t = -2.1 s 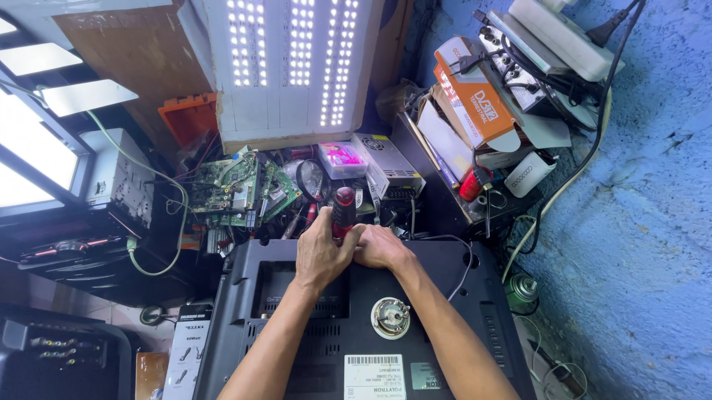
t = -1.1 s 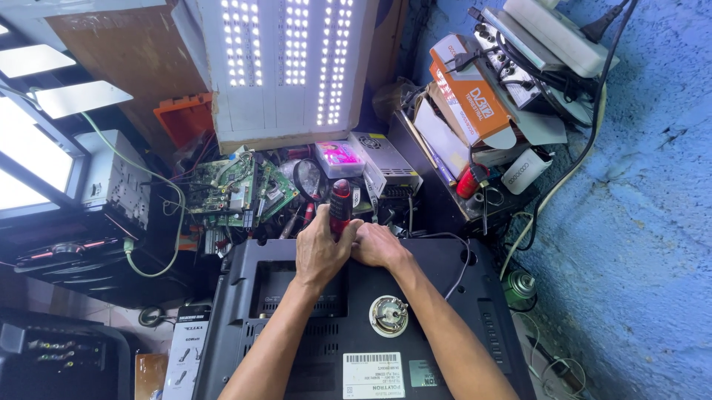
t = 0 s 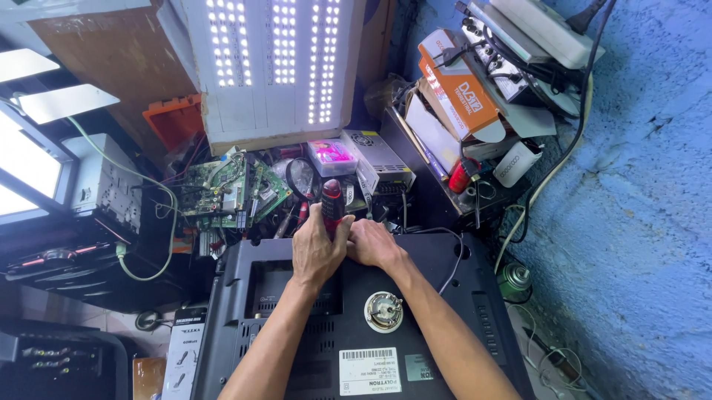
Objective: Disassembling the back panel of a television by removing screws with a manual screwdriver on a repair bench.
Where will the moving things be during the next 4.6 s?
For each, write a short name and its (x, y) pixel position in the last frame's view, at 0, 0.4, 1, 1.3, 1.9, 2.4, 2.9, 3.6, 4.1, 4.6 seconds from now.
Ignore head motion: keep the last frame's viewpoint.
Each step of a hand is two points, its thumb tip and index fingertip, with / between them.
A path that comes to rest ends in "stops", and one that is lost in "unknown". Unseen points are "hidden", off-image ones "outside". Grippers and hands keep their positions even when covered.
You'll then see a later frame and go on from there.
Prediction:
red and black screwdriver: (333, 211) (332, 211) (342, 216) (342, 217) (346, 217) (356, 208) (447, 200) (476, 192) (473, 196) (480, 204)
black TV power cord: (462, 244) (462, 244) (462, 244) (441, 278) (447, 222) (485, 250) stops
left hand: (349, 219)/(329, 214) (353, 218)/(332, 214) (366, 223)/(344, 222) (365, 223)/(343, 222) (366, 224)/(346, 222) (385, 214)/(365, 216) (470, 217)/(444, 197) (480, 217)/(465, 187) (474, 225)/(477, 169) (471, 232)/(481, 185)
right hand: (339, 242)/(351, 249) (414, 224)/(425, 217) (427, 218)/(427, 217) (438, 232)/(448, 221) (443, 230)/(441, 220) (464, 222)/(457, 215) (452, 236)/(450, 232) (454, 233)/(453, 233) (457, 241)/(454, 237) (450, 244)/(452, 254)

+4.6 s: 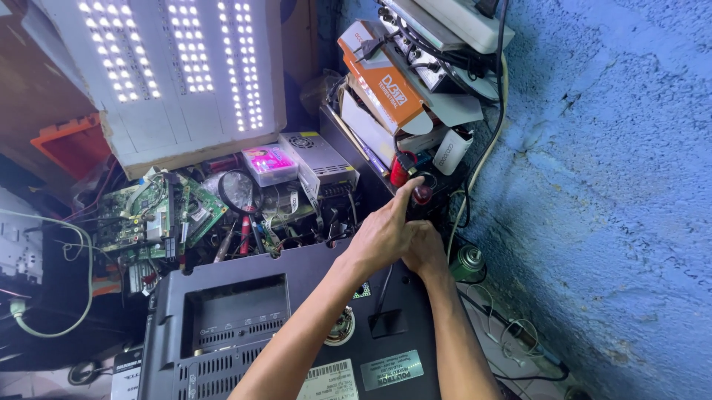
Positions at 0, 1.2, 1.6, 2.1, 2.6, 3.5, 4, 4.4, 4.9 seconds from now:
red and black screwdriver: (421, 198) (417, 198) (421, 192) (372, 186) (326, 214) (312, 226) (251, 228) (190, 232) (198, 232)
left hand: (415, 226)/(419, 178) (418, 224)/(409, 188) (422, 220)/(417, 173) (399, 203)/(368, 157) (350, 222)/(315, 176) (323, 233)/(304, 205) (272, 235)/(246, 212) (219, 235)/(200, 226) (218, 233)/(186, 219)
right hand: (403, 238)/(407, 247) (400, 232)/(405, 242) (399, 221)/(404, 240) (384, 223)/(383, 216) (344, 249)/(349, 236) (321, 245)/(326, 252) (309, 252)/(309, 244) (309, 250)/(310, 244) (290, 309)/(297, 252)

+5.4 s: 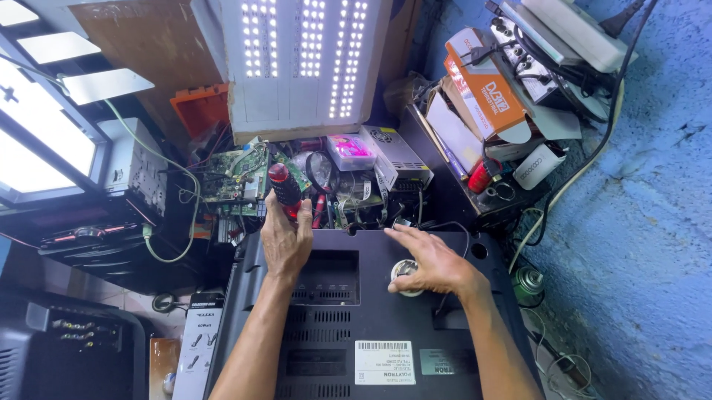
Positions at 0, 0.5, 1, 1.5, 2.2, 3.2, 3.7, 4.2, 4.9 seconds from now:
red and black screwdriver: (289, 197) (289, 200) (286, 203) (268, 203) (261, 201) (267, 204) (263, 205) (226, 200) (211, 215)
left hand: (306, 200)/(285, 185) (302, 202)/(284, 188) (299, 209)/(284, 200) (281, 200)/(251, 185) (280, 198)/(244, 177) (281, 207)/(252, 184) (289, 201)/(253, 174) (258, 194)/(207, 168) (236, 205)/(199, 184)
right hand: (389, 295)/(388, 234) (311, 239)/(312, 218) (289, 234)/(293, 228) (289, 237)/(302, 239) (285, 237)/(293, 234) (282, 232)/(293, 234) (285, 232)/(296, 236) (265, 225)/(271, 234) (248, 243)/(263, 241)

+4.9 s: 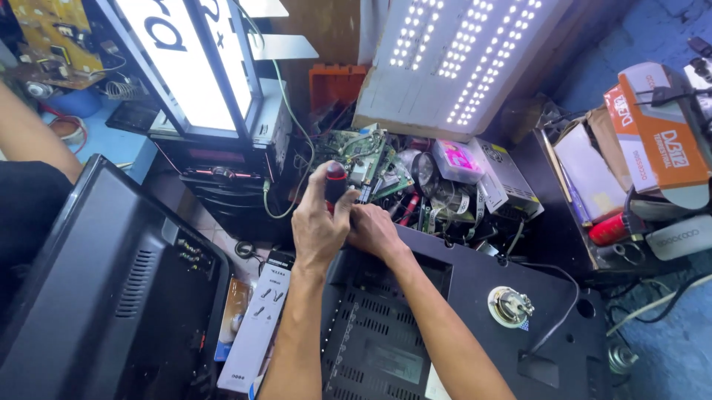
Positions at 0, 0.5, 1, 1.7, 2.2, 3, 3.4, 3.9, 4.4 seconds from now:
left hand: (361, 187)/(333, 158) (357, 190)/(330, 163) (356, 189)/(329, 161) (350, 186)/(323, 156) (347, 185)/(316, 149) (349, 188)/(322, 150) stops

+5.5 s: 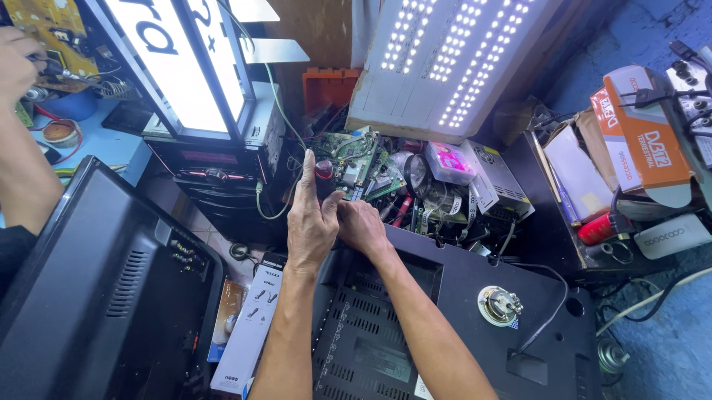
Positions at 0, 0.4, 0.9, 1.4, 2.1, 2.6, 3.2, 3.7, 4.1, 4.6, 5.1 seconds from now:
left hand: (343, 187)/(310, 148) (335, 186)/(309, 150) (338, 189)/(318, 150) (333, 191)/(310, 149) (335, 187)/(310, 146) (345, 189)/(316, 155) (342, 187)/(317, 156) (343, 187)/(320, 155) (343, 188)/(320, 156) (326, 184)/(306, 150) (330, 185)/(309, 155)
right hand: (331, 218)/(337, 219) (330, 210)/(334, 172) (326, 213)/(330, 194) (322, 219)/(328, 199) (324, 213)/(332, 201) (328, 215)/(337, 215) (329, 214)/(337, 215) (329, 215)/(338, 215) (330, 215)/(337, 214) (326, 213)/(324, 210) (367, 185)/(370, 171)

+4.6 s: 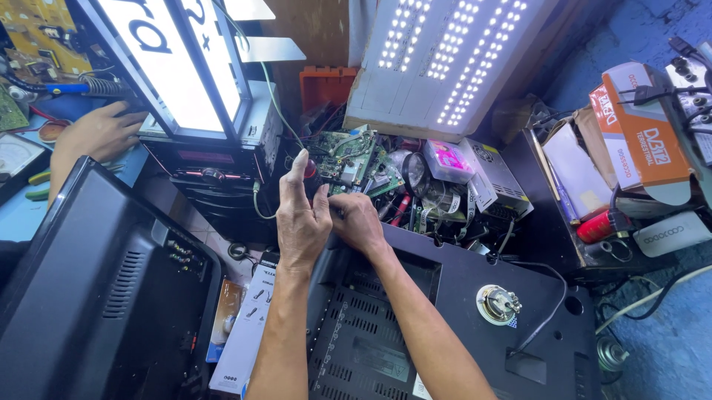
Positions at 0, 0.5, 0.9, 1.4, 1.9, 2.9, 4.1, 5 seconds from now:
red and black screwdriver: (311, 181) (309, 184) (316, 181) (321, 181) (319, 181) (318, 179) (327, 180) (324, 184)
left hand: (324, 184)/(303, 150) (327, 185)/(306, 154) (336, 185)/(316, 154) (338, 184)/(322, 153) (336, 186)/(320, 152) (332, 186)/(315, 148) (345, 183)/(325, 151) (336, 184)/(315, 151)
right hand: (324, 213)/(322, 210) (365, 184)/(368, 170) (339, 186)/(371, 161) (336, 189)/(363, 166) (355, 176)/(373, 164) (379, 177)/(381, 176) (327, 209)/(334, 193) (328, 214)/(334, 203)

